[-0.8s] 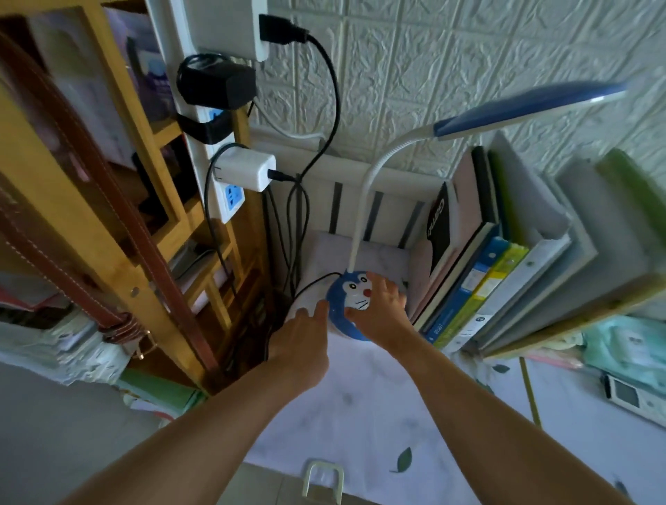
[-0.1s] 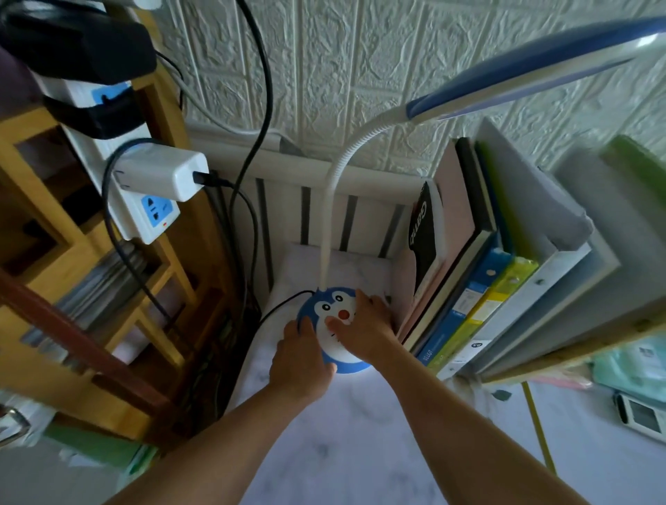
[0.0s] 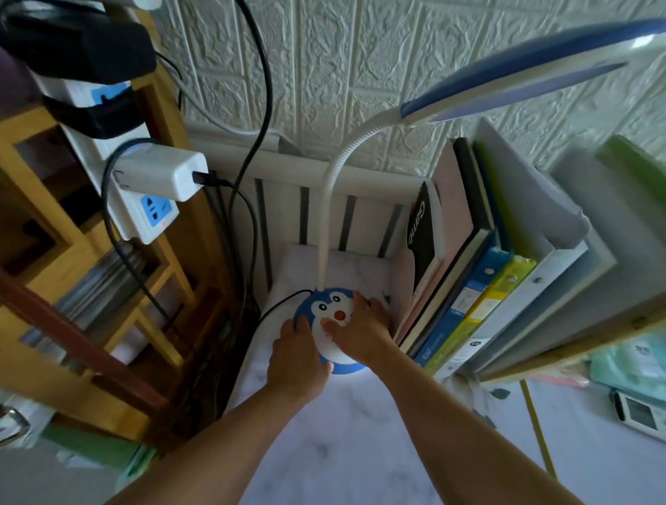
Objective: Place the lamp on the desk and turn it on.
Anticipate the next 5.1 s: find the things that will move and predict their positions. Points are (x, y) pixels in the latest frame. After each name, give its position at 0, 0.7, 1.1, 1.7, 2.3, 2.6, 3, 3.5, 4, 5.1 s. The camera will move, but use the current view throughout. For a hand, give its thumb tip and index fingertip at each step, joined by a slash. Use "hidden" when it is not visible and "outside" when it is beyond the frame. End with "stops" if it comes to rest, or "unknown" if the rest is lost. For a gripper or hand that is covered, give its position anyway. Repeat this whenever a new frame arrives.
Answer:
left hand: (332, 359)/(304, 311) (311, 371)/(295, 308) (312, 378)/(311, 317) (310, 382)/(310, 320) (282, 411)/(291, 334) (284, 413)/(292, 334) (302, 392)/(304, 315) (300, 396)/(309, 322) (315, 410)/(296, 322) (307, 385)/(309, 322)
right hand: (321, 318)/(355, 291) (320, 345)/(350, 299) (329, 368)/(321, 311) (328, 369)/(320, 310) (317, 406)/(348, 329) (315, 399)/(348, 326) (321, 385)/(329, 312) (326, 380)/(318, 314) (317, 404)/(346, 318) (309, 389)/(323, 312)

